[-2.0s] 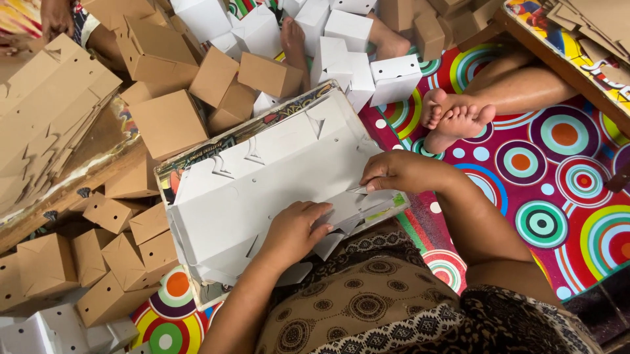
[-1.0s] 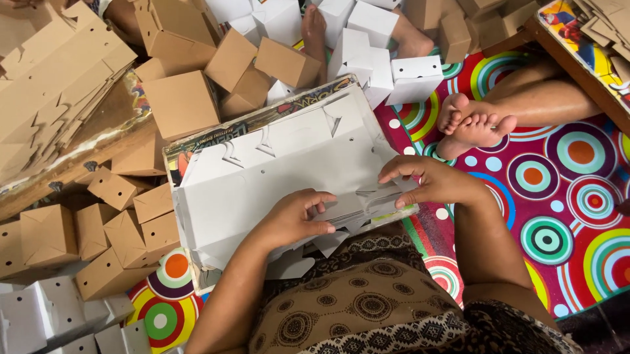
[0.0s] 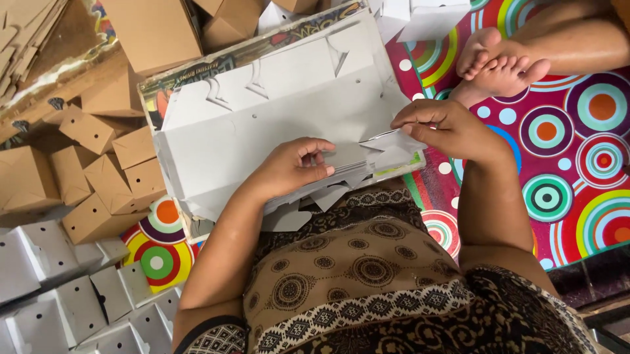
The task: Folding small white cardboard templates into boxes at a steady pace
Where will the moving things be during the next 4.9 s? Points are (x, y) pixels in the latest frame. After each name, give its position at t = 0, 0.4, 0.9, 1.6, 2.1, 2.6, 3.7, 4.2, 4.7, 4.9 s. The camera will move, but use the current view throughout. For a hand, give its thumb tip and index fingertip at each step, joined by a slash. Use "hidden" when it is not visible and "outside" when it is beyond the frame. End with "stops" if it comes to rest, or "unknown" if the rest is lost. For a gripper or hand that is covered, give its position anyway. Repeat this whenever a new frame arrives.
white cardboard box template: (281, 123) (281, 123) (280, 121) (275, 114) (263, 122) (257, 41) (274, 101) (285, 78) (340, 104) (330, 99)
left hand: (330, 172)/(332, 151) (330, 167)/(334, 151) (310, 140)/(314, 141) (297, 127)/(304, 125) (315, 128)/(322, 128) (235, 93)/(235, 89) (312, 138)/(278, 110) (337, 183)/(321, 120) (298, 180)/(304, 162) (293, 172)/(305, 165)
right hand: (400, 131)/(392, 131) (403, 149)/(390, 137) (387, 152)/(376, 139) (384, 107)/(386, 102) (341, 118)/(339, 129) (335, 138)/(333, 125) (319, 127)/(312, 126) (341, 39)/(311, 15) (307, 49)/(320, 59) (345, 27)/(338, 19)

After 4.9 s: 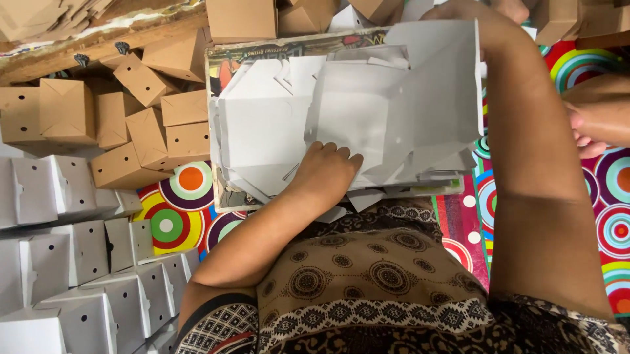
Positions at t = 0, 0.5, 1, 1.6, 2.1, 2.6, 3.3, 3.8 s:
white cardboard box template: (389, 113) (380, 105) (372, 98) (408, 85) (371, 97) (328, 114) (342, 101) (348, 84)
left hand: (336, 173)/(348, 170) (350, 158)/(356, 158) (354, 153)/(377, 146) (358, 135)/(376, 124) (373, 145)/(384, 141) (373, 150)/(373, 142) (327, 98)/(314, 100) (328, 92)/(313, 101)
right hand: (429, 51)/(421, 43) (418, 180)/(408, 161) (402, 159)/(400, 156) (449, 127)/(441, 135) (406, 145)/(408, 158) (390, 148)/(377, 141) (373, 139)/(382, 151) (401, 134)/(397, 141)

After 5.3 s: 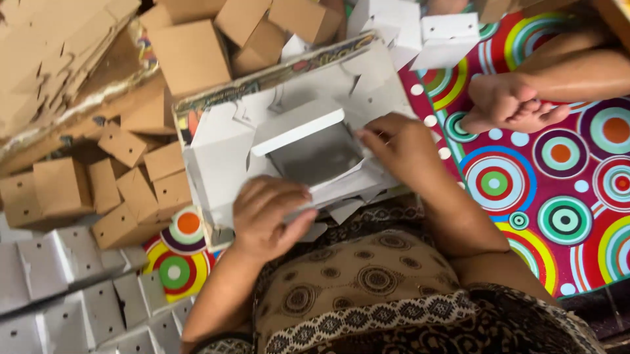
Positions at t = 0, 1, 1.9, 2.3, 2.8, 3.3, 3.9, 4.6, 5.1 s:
white cardboard box template: (310, 148) (313, 137) (302, 141) (304, 138) (299, 141) (300, 136) (310, 139) hidden hidden
left hand: (315, 210)/(310, 197) (272, 158)/(264, 137) (263, 146)/(263, 133) (269, 157)/(277, 141) (292, 181)/(250, 130) (283, 172)/(277, 147) (280, 171)/(267, 142) (330, 197)/(323, 165) (330, 187)/(330, 181)
right hand: (361, 132)/(366, 127) (356, 121)/(344, 104) (340, 130)/(333, 113) (350, 138)/(336, 125) (334, 175)/(327, 116) (335, 159)/(325, 141) (328, 146)/(336, 106) unknown

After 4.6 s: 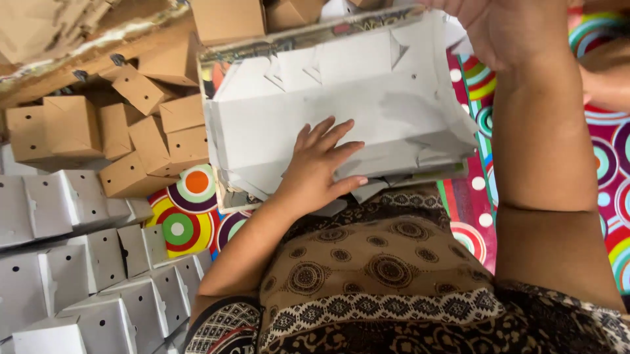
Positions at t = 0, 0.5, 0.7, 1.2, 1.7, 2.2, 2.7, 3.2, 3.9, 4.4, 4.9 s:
white cardboard box template: (330, 113) (330, 113) (330, 113) (329, 113) (320, 107) (310, 48) (321, 58) (329, 82) (343, 93) (376, 112) (375, 115)
left hand: (362, 181)/(359, 146) (360, 170)/(360, 164) (357, 164)/(358, 158) (344, 124)/(340, 132) (364, 135)/(363, 131) (280, 25)/(281, 17) (295, 82)/(289, 78) (351, 115)/(335, 93) (373, 146)/(362, 110) (361, 184)/(364, 148) (362, 178)/(368, 159)

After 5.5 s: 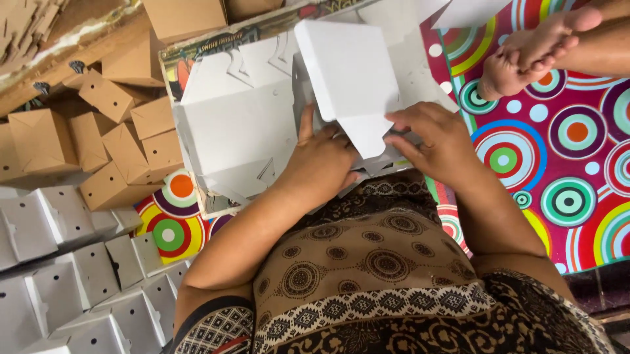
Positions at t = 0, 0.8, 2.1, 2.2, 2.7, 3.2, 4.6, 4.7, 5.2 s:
white cardboard box template: (345, 93) (349, 85) (350, 48) (337, 59) (302, 51) (261, 42) (318, 103) (316, 103) (324, 101)
left hand: (362, 175)/(354, 156) (356, 96)/(352, 123) (339, 91)/(343, 99) (345, 96)/(346, 102) (311, 34)/(312, 57) (247, 45)/(254, 57) (314, 170)/(300, 163) (292, 158)/(264, 142) (274, 120)/(261, 96)
right hand: (388, 136)/(384, 116) (383, 129)/(381, 120) (380, 78)/(396, 86) (375, 89)/(378, 90) (352, 82)/(351, 68) (368, 84)/(369, 89) (377, 99)/(384, 91) (385, 97)/(395, 72) (372, 76)/(364, 81)

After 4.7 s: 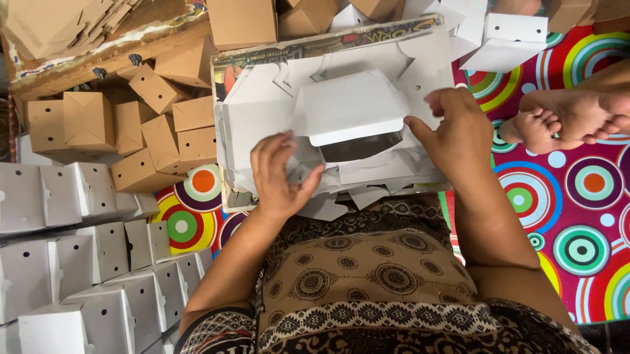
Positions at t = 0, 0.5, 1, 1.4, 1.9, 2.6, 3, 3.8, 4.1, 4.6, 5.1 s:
white cardboard box template: (352, 118) (358, 118) (359, 117) (366, 116) (357, 110) hidden hidden hidden hidden hidden hidden
white cardboard box template: (271, 118) (271, 118) (271, 118) (271, 118) (271, 118) (271, 118) (271, 118) (356, 113) (351, 113) (348, 109) (334, 105)
left hand: (322, 164)/(300, 146) (310, 128)/(302, 106) (325, 142)/(319, 117) (345, 158)/(329, 109) (333, 151)/(337, 120) (367, 180)/(365, 143) (365, 175)/(366, 164) (369, 174)/(368, 154) (370, 171)/(369, 154) (362, 125)/(359, 134) (380, 134)/(386, 131)
right hand: (414, 122)/(427, 100) (404, 102)/(396, 106) (390, 126)/(392, 100) (398, 142)/(402, 85) (391, 131)/(395, 97) (411, 42)/(405, 41) (458, 171)/(444, 147) (451, 125)/(450, 125) (458, 116)/(458, 120) (424, 115)/(420, 115) (402, 133)/(392, 138)

